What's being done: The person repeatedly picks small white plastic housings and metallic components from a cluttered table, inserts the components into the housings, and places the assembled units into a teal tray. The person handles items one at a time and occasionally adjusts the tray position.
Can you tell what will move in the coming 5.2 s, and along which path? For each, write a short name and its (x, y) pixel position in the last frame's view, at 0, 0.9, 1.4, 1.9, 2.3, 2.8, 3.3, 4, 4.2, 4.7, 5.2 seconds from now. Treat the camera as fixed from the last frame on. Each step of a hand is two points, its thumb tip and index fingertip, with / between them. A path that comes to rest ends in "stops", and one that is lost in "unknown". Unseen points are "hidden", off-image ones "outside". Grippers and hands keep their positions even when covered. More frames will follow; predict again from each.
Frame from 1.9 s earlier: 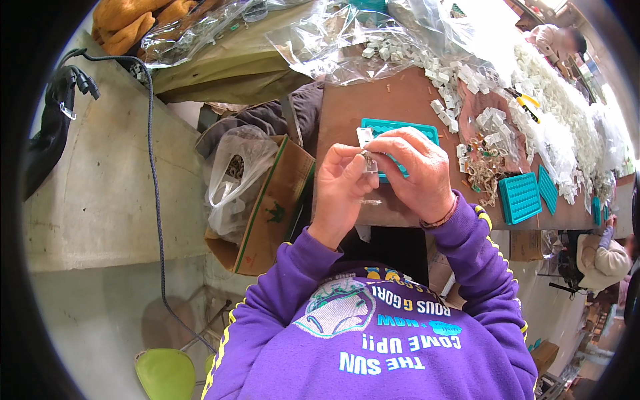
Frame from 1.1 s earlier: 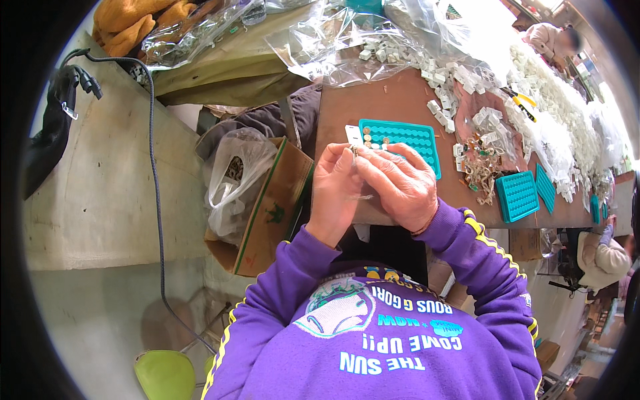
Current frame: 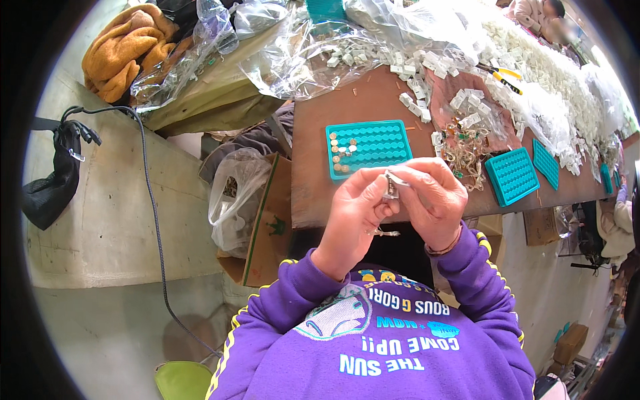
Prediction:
white plastic battery housing with LED wire: (391, 186) (391, 191) (388, 187) (392, 190) (395, 192) (393, 193) (392, 189) (396, 198) (396, 196) stops
left hand: (376, 178)/(390, 171) (382, 190)/(391, 183) (371, 183)/(385, 176) (379, 185)/(380, 180) (384, 191)/(384, 186) (381, 189)/(384, 184) (379, 186)/(391, 177) (388, 187)/(397, 182) (387, 186)/(397, 182) (382, 181)/(394, 177) (382, 185)/(393, 182)
right hand: (398, 183)/(397, 172) (395, 198)/(392, 184) (394, 202)/(391, 181) (441, 113)/(444, 110) (454, 102)/(455, 104) (434, 143)/(431, 139) (412, 185)/(405, 178) (409, 202)/(389, 186) (405, 197)/(398, 183) (406, 188)/(408, 185) (404, 193)/(405, 190)

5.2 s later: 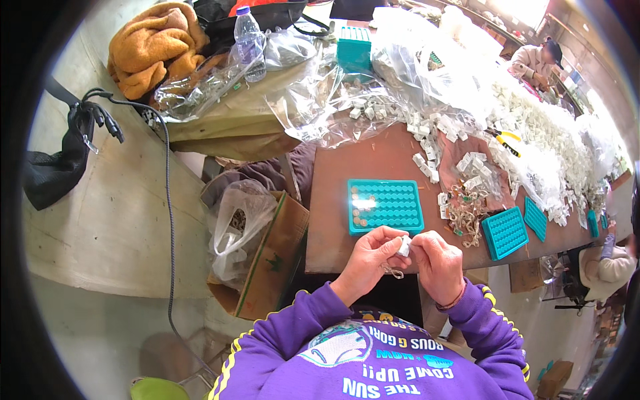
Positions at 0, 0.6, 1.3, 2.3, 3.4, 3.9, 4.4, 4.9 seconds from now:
white hinged plastic battery housing: hidden hidden (428, 133) (395, 245) (395, 267) (392, 267) (395, 269) (389, 268)
left hand: (394, 238)/(403, 237) (399, 180)/(412, 171) (416, 140)/(413, 135) (389, 247)/(405, 236) (399, 255)/(405, 252) (397, 256)/(402, 255) stops
right hand: (414, 248)/(416, 245) (452, 257)/(453, 254) (475, 254)/(476, 254) (473, 157)/(472, 149) (471, 163)/(472, 162) (464, 172)/(466, 170) (458, 184)/(461, 183) (449, 190)/(451, 185)

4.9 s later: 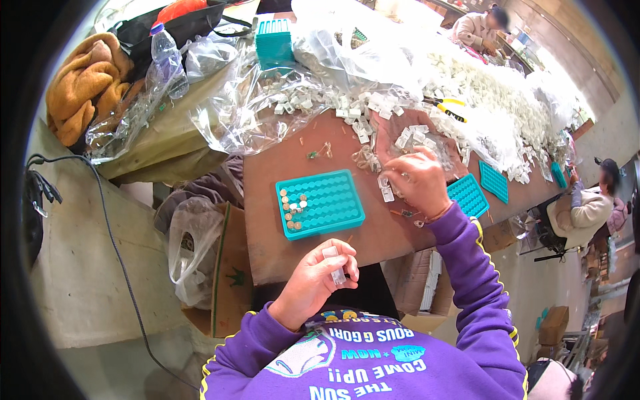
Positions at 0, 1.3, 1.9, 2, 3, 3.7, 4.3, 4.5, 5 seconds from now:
white hinged plastic battery housing: (335, 268) (324, 249) (327, 204) (326, 206) (333, 219) (333, 218) (325, 211) (328, 212) (332, 210)
coiled LED wire with green circuit board: hidden (386, 147) (381, 196) (382, 199) (375, 204) (369, 206) (367, 201) (364, 197) (371, 196)
left hand: (343, 256)/(349, 253) (344, 243)/(348, 237) (356, 192)/(356, 199) (355, 194)/(354, 202) (364, 210)/(353, 210) (362, 213)/(363, 205) (359, 205)/(358, 211) stops
right hand: (389, 171)/(391, 165) (396, 135)/(391, 139) (393, 183)/(381, 182) (396, 184)/(383, 182) (379, 229)/(374, 198) (384, 218)/(384, 216) (384, 210)/(377, 202) (379, 212)/(377, 206) (386, 202)/(393, 206)

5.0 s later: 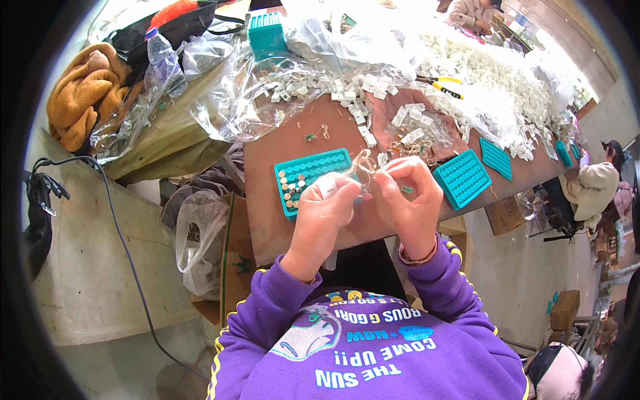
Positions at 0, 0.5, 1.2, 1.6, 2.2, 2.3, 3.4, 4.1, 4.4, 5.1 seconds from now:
white hinged plastic battery housing: (327, 186) (320, 187) (329, 191) (339, 191) hidden hidden (294, 202) (308, 209) (313, 212) (331, 217)
coiled LED wire with green circuit board: (365, 170) (369, 163) (362, 180) (370, 163) (416, 149) (419, 145) (356, 220) (362, 218) (360, 229) (360, 267)
left hand: (354, 182)/(353, 187) (350, 178)/(355, 177) (352, 189)/(350, 189) (360, 184)/(361, 181) (379, 147)/(378, 141) (381, 142)/(382, 138) (325, 191)/(326, 172) (332, 208)/(331, 189) (323, 219)/(330, 193) (336, 239)/(324, 226)
right hand: (381, 175)/(388, 179) (389, 168)/(390, 170) (369, 185)/(363, 178) (383, 151)/(372, 147) (442, 138)/(435, 130) (441, 141)/(435, 133) (358, 228)/(361, 226) (360, 210)/(361, 204) (354, 214)/(351, 214) (345, 235)/(341, 234)

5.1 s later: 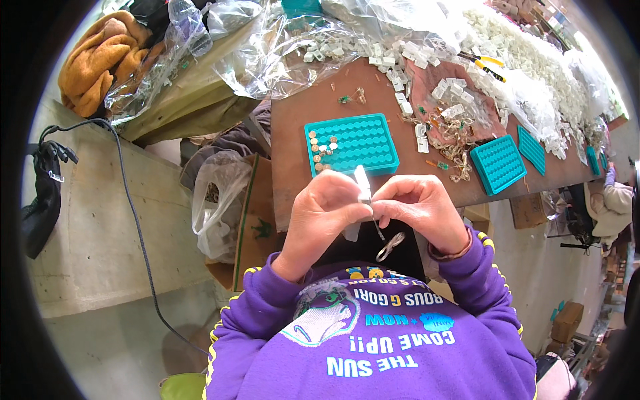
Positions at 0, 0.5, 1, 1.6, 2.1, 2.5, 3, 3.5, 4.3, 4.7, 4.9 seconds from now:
white hinged plastic battery housing: (363, 186) (369, 190) (357, 184) (346, 179) (296, 166) (299, 159) (307, 161) (312, 162) (316, 164) (309, 161) (304, 159)
coiled LED wire with green circuit board: (388, 243) (396, 249) (391, 231) (362, 231) (323, 203) (314, 208) (317, 209) hidden hidden (322, 207) (317, 205)
left hand: (366, 210)/(355, 195) (367, 204)/(361, 196) (360, 199)/(351, 193) (334, 186)/(339, 189) (283, 174)/(293, 169) (287, 169)/(295, 166) (296, 172)/(300, 168) (303, 173)/(306, 170) (304, 172)/(311, 172) (294, 169)/(301, 163) (290, 167)/(300, 161)
right hand: (376, 207)/(372, 205) (381, 194)/(386, 203) (378, 208)/(379, 205) (358, 212)/(350, 208) (355, 147)/(350, 135) (343, 138)/(341, 133) (341, 143)/(339, 142) (325, 173)/(320, 167) (326, 171)/(320, 164) (328, 157)/(316, 139) (321, 134)/(317, 126)

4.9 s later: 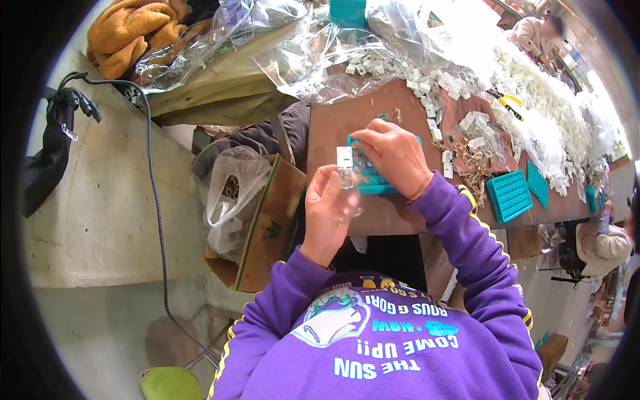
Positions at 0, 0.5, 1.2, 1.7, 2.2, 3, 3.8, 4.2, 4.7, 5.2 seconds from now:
white hinged plastic battery housing: (345, 167) (353, 170) (384, 182) (386, 184) (387, 184) (404, 193) (406, 200) (414, 210) (340, 172) (338, 172)
coiled LED wire with green circuit board: (352, 213) (353, 217) (381, 237) (388, 240) (392, 238) (395, 244) (394, 236) (408, 252) (353, 205) (348, 195)
left hand: (331, 172)/(340, 168) (341, 180)/(344, 176) (371, 189)/(374, 185) (374, 192)/(379, 187) (381, 198)/(383, 191) (393, 204)/(397, 197) (395, 194)/(416, 186) (397, 206)/(409, 201) (324, 175)/(330, 161) (324, 178)/(328, 162)
right hand: (361, 146)/(358, 138) (368, 174)/(366, 167) (392, 190)/(395, 182) (399, 199)/(397, 187) (402, 206)/(400, 185) (415, 196)/(406, 165) (410, 215)/(413, 189) (430, 225)/(438, 204) (467, 161)/(466, 153) (429, 112)/(428, 113)

